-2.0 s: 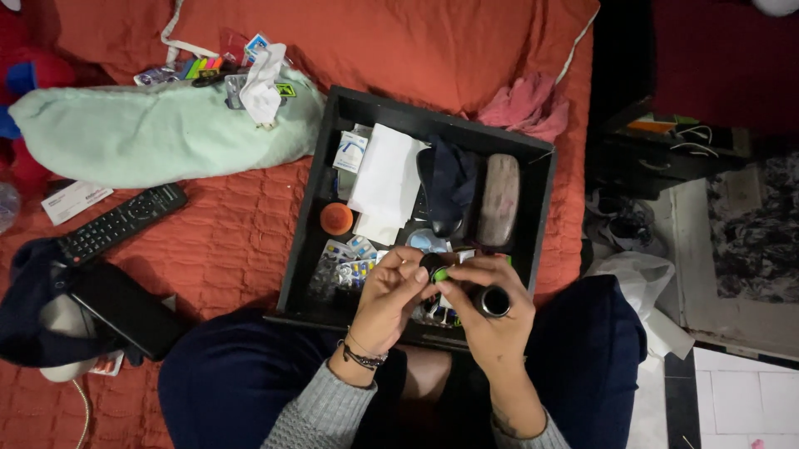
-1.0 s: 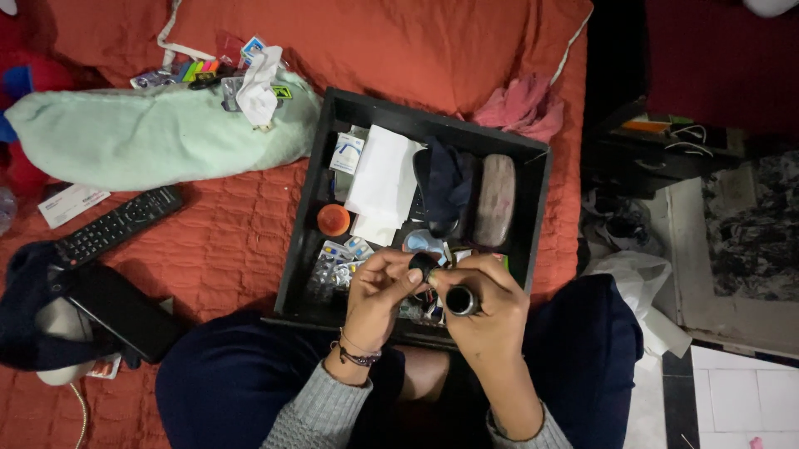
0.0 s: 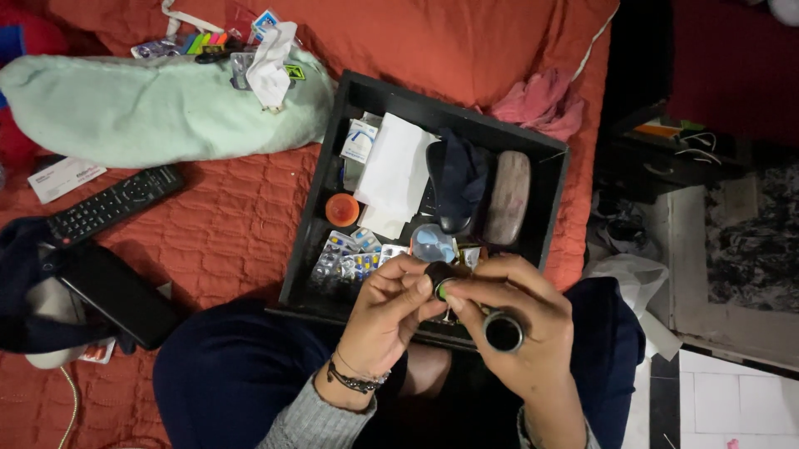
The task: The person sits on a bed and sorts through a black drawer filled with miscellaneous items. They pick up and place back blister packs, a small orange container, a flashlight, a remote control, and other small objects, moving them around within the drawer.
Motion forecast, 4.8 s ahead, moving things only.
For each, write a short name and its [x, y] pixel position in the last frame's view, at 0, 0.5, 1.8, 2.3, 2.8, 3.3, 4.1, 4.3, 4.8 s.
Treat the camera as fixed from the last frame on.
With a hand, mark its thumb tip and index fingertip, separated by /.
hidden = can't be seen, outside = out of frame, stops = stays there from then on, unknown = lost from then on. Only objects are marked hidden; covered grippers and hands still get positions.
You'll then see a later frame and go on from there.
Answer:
black flashlight body: [502, 329] [502, 320] [447, 330] [440, 347] [493, 349] [494, 363] [474, 343] [462, 341] [468, 362]
flashlight cap with green button: [441, 278] [441, 269] [414, 255] [405, 255] [433, 264] [435, 271] [424, 266] [418, 264] [415, 267]
left hand: [428, 283]/[430, 275] [440, 288]/[436, 271] [415, 267]/[416, 248] [403, 266]/[408, 246] [434, 283]/[431, 252] [437, 294]/[427, 256] [436, 293]/[414, 267] [433, 291]/[412, 266] [403, 273]/[410, 267]
right hand: [453, 293]/[451, 285] [450, 284]/[459, 282] [435, 285]/[425, 271] [423, 301]/[411, 281] [451, 305]/[452, 283] [456, 308]/[450, 294] [449, 298]/[441, 275] [442, 298]/[438, 271] [437, 313]/[444, 285]

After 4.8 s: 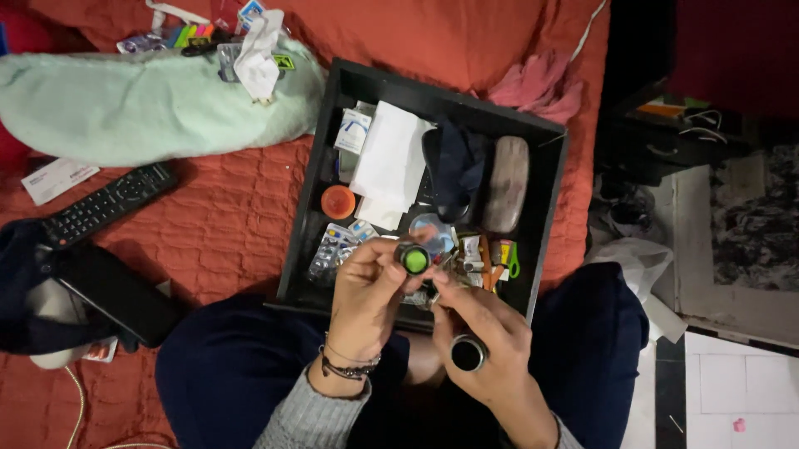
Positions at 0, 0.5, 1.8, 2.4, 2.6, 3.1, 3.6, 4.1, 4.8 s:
black flashlight body: [468, 353] [480, 351] [534, 313] [513, 285] [499, 281] [492, 307] [478, 316] [357, 265] [137, 221]
flashlight cap with green button: [413, 258] [419, 265] [411, 256] [465, 302] [461, 299] [437, 293] hidden hidden hidden
mint green fleece cloth: [156, 106] [156, 106] [156, 106] [156, 106] [156, 106] [156, 106] [156, 106] [156, 106] [117, 96]
left hand: [401, 265]/[408, 259] [425, 286]/[415, 243] [416, 266]/[414, 231] [482, 321]/[476, 279] [477, 317]/[470, 274] [459, 317]/[447, 278] [481, 334]/[479, 299] [346, 250]/[339, 245] [119, 199]/[117, 220]
right hand: [436, 304]/[442, 276] [441, 316]/[444, 273] [515, 284]/[493, 275] [523, 237]/[506, 267] [519, 238]/[497, 262] [458, 301]/[475, 292] [467, 322]/[482, 295] [386, 285]/[383, 259] [180, 124]/[178, 103]

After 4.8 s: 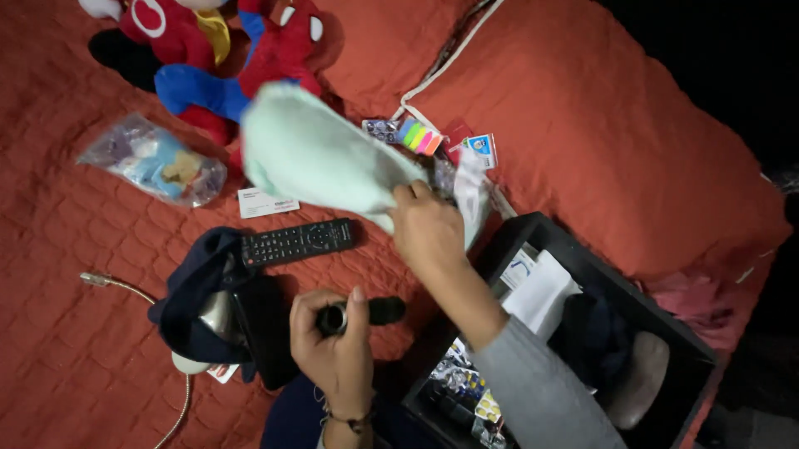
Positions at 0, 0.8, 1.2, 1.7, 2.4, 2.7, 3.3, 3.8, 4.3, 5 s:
black flashlight body: [362, 314] [409, 314] [374, 295] [378, 290] [382, 288] [552, 408] outside outside [323, 317] [344, 303]
mint green fleece cloth: [337, 160] [71, 304] stops
small pale square piece: hidden [321, 203] [321, 203] [321, 203] [321, 203] [321, 203] [321, 203] [321, 203] [321, 203] [316, 221]
left hand: [356, 288]/[347, 306] [428, 315]/[412, 301] [395, 293]/[376, 281] [392, 270]/[379, 280] [393, 265]/[384, 274] [569, 416]/[568, 412] outside outside [308, 306]/[307, 305] [328, 298]/[329, 296]
right hand: [392, 215]/[400, 200] [440, 268]/[440, 266] [446, 276]/[448, 253] [398, 228]/[400, 199] [424, 246]/[434, 215] outside outside outside [393, 291]/[383, 268] [329, 225]/[319, 218]

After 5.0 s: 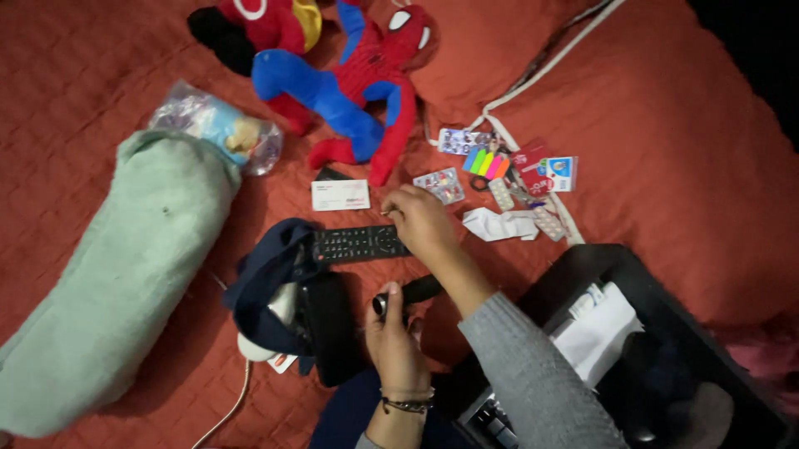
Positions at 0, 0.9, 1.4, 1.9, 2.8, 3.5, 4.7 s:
black flashlight body: [408, 294] [436, 322] [532, 403] [396, 262] [401, 255] [448, 266] [436, 260]
silver blister pack of red capsules: [439, 187] [439, 187] [439, 187] [439, 187] [464, 164] [497, 240] [457, 230]
purple and silver blister pack: [464, 142] [464, 142] [464, 142] [464, 142] [459, 148] [564, 262] hidden
small blister strip of white pills: [501, 195] [501, 195] [501, 195] [499, 189] [472, 156] [572, 275] hidden
left hand: [394, 287]/[393, 285] [399, 297]/[394, 284] [505, 343]/[507, 358] [373, 224]/[377, 240] [390, 224]/[389, 232] [484, 249]/[477, 250] [479, 235]/[460, 243]
right hand: [397, 212]/[389, 204] [649, 447]/[644, 431] outside/[619, 442] [493, 201]/[505, 182] [455, 171]/[461, 139] [530, 259]/[565, 217] [541, 229]/[546, 219]

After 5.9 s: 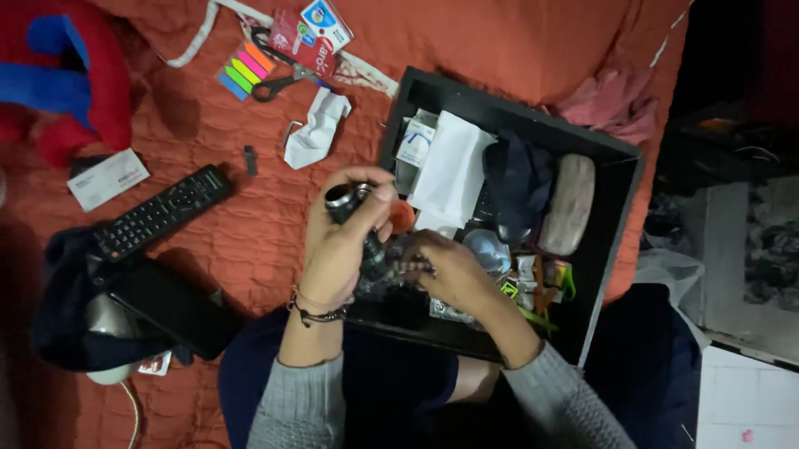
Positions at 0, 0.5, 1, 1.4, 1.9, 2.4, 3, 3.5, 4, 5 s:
black flashlight body: [358, 231] [341, 230] [441, 240] [479, 196] [464, 163] [470, 157] stops
flashlight cap with green button: hidden [351, 192] [407, 183] [442, 178] [449, 155] [455, 133] stops
neon sticky flags: [246, 71] [246, 71] [246, 71] [246, 71] [246, 71] [246, 71] [246, 71] [257, 89] [389, 160] [461, 241]
small black-handled scissors: [282, 72] [282, 72] [282, 72] [282, 72] [282, 72] [282, 72] [282, 72] [261, 86] [311, 128] [445, 242]
red and blue cards: [311, 34] [311, 34] [311, 34] [311, 34] [311, 34] [298, 45] [268, 63] [332, 104] [433, 169] [535, 275]
left hand: [385, 189]/[384, 177] [327, 198]/[358, 151] [471, 246]/[459, 206] [468, 224]/[426, 161] [407, 194]/[382, 135] [251, 159]/[242, 139] [232, 163]/[230, 148] [233, 159]/[226, 146] [391, 166]/[405, 163] [508, 253]/[484, 251]
right hand: [405, 272]/[406, 254] [380, 284]/[380, 258] [440, 289]/[439, 274] [460, 234]/[461, 219] [442, 189]/[443, 155] [294, 60]/[321, 26] [270, 77]/[280, 64] [263, 115]/[267, 95] [395, 192]/[409, 171] [531, 241]/[512, 258]

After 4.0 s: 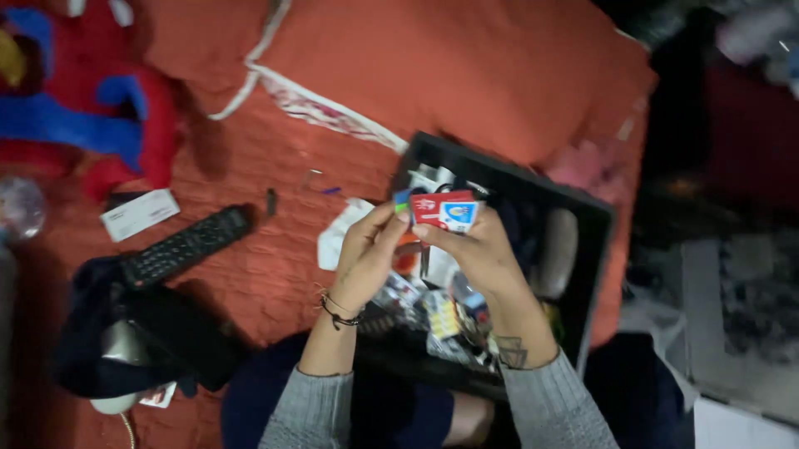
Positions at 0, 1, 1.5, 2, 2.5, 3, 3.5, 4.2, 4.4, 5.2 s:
neon sticky flags: [402, 205] [471, 280] [448, 267] [416, 232] [408, 217] [407, 217] [416, 217] [445, 227] [467, 219] [445, 213]
small black-handled scissors: [331, 176] [446, 277] [431, 272] [401, 243] [385, 229] [384, 228] [394, 226] [411, 233] [406, 233] hidden
red and blue cards: [443, 212] [518, 299] [488, 282] [462, 237] [438, 238] [432, 229] [443, 204] stops
left hand: [405, 210]/[416, 207] [505, 288]/[484, 286] [473, 273]/[464, 277] [429, 243]/[421, 238] [416, 224]/[410, 220] [421, 224]/[414, 217] [425, 227]/[422, 217] [435, 237]/[420, 221] [422, 241]/[401, 216] [426, 252]/[421, 195]
right hand: [408, 232]/[420, 214] [525, 278]/[509, 293] [496, 268]/[485, 274] [452, 245]/[462, 240] [433, 255]/[436, 256] [425, 247]/[424, 254] [431, 234]/[433, 235] [458, 240]/[463, 233] [462, 235]/[477, 222] [421, 229]/[413, 203]

